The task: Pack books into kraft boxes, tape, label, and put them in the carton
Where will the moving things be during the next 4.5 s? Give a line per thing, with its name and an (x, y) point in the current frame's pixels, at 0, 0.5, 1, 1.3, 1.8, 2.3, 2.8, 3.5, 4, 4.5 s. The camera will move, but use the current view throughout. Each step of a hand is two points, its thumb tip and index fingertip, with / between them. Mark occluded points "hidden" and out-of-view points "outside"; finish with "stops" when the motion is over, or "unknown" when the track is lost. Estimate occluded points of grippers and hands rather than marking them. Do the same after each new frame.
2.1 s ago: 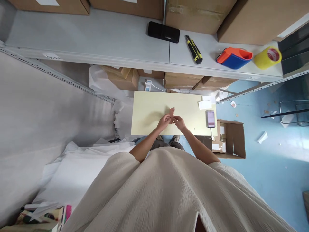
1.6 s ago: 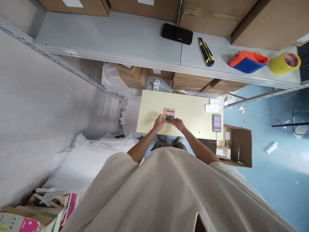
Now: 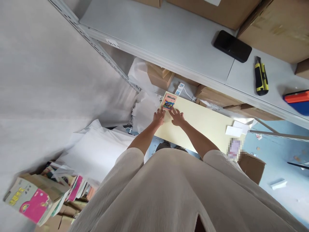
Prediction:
orange and blue tape dispenser: (299, 102) (299, 102) (299, 102) (299, 102) (296, 99) (292, 110) (235, 139) (219, 144) (222, 146) (222, 146)
left hand: (167, 123)/(167, 112) (165, 129)/(168, 119) (171, 146)/(171, 135) (177, 150)/(179, 140) (184, 142)/(188, 132) (182, 140)/(186, 132) (188, 145)/(192, 138) (179, 152)/(181, 145) (174, 160)/(175, 152) (153, 174)/(151, 165)
right hand: (171, 122)/(169, 110) (179, 131)/(177, 121) (186, 149)/(185, 137) (204, 145)/(204, 135) (297, 110)/outside (290, 123)/(289, 117) (235, 149)/(234, 146) (216, 148)/(218, 148) (207, 146)/(207, 144) (173, 150)/(171, 148)

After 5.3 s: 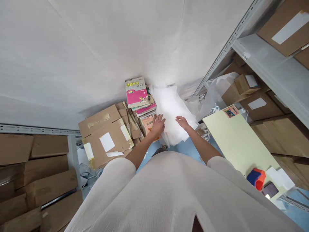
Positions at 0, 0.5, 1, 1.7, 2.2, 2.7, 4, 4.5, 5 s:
small pink picture book: (231, 112) (231, 112) (231, 112) (231, 112) (231, 112) (231, 112) (230, 109) (230, 109) (242, 127)
white foam wrapping sheet: (174, 119) (171, 119) (173, 120) (199, 122) (225, 138) (230, 135) stops
left hand: (162, 125)/(165, 121) (158, 123)/(161, 119) (163, 122)/(165, 116) (196, 128)/(200, 122) (213, 139)/(215, 134) (216, 138)/(219, 134) (220, 117)/(223, 111) (223, 116)/(226, 113) (232, 129)/(237, 128)
right hand: (176, 120)/(175, 119) (172, 119)/(172, 119) (180, 118)/(180, 118) (217, 133)/(215, 131) (240, 148)/(238, 145) (246, 150)/(245, 146) (229, 114)/(229, 115) (230, 113)/(230, 114) (243, 132)/(240, 133)

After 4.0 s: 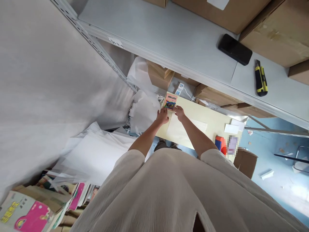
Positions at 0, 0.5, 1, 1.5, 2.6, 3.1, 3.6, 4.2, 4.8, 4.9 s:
small pink picture book: (170, 102) (170, 103) (190, 116) (189, 128) (188, 128) (189, 128) (189, 128) (181, 125) stops
white foam wrapping sheet: (187, 130) (187, 130) (187, 130) (187, 130) (185, 127) (185, 128) (186, 128) (180, 126) stops
left hand: (168, 117)/(167, 107) (169, 117)/(169, 109) (183, 126)/(187, 120) (182, 138)/(186, 132) (180, 139)/(185, 131) (184, 136)/(188, 130) (189, 135)/(187, 131) (174, 126)/(175, 125) (173, 127)/(171, 121) (173, 127)/(171, 123)
right hand: (173, 109)/(174, 106) (173, 106)/(174, 106) (192, 121)/(192, 121) (191, 133)/(190, 132) (189, 135)/(189, 131) (187, 135)/(185, 132) unknown

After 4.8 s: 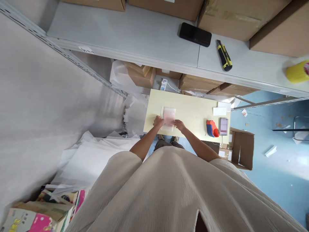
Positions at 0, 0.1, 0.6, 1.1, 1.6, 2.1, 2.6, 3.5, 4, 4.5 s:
small pink picture book: (169, 117) (169, 116) (165, 109) (158, 102) (161, 104) stops
white foam wrapping sheet: (168, 118) (168, 118) (164, 110) (158, 103) (161, 105) stops
left hand: (163, 121)/(161, 116) (164, 121)/(162, 118) (163, 117)/(160, 110) (154, 110)/(153, 103) (153, 115)/(151, 108) (162, 135)/(158, 128) (160, 163)/(154, 155) outside/(124, 230) outside outside
right hand: (172, 122)/(173, 121) (172, 122)/(173, 122) (168, 115)/(169, 113) (162, 109)/(163, 107) (169, 114)/(170, 113) (179, 130)/(180, 129) (174, 151)/(174, 148) (129, 229)/(131, 220) unknown

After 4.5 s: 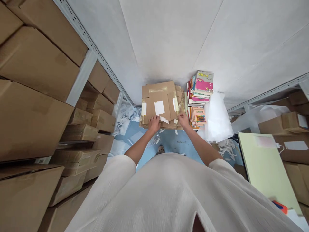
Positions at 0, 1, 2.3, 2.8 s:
kraft box with white labels: (159, 103) (182, 82) (280, 165) (271, 156)
left hand: (159, 123)/(160, 117) (173, 111)/(173, 103) (252, 159)/(261, 157) (251, 146)/(257, 147)
right hand: (176, 112)/(178, 115) (203, 108)/(204, 110) (276, 189)/(274, 192) (262, 174)/(260, 177)

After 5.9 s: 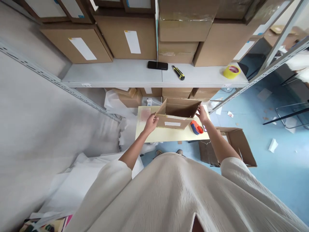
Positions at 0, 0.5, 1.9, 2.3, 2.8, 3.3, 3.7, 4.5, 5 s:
orange and blue tape dispenser: (196, 128) (196, 128) (196, 128) (196, 128) (196, 128) (196, 126) (194, 127) (188, 103) (184, 105)
left hand: (157, 118)/(159, 113) (165, 119)/(167, 117) (164, 116)/(162, 110) (163, 116)/(161, 111) (163, 119)/(162, 113) (174, 120)/(172, 113) (174, 120)/(171, 113) (175, 120)/(173, 113) (170, 116)/(171, 112)

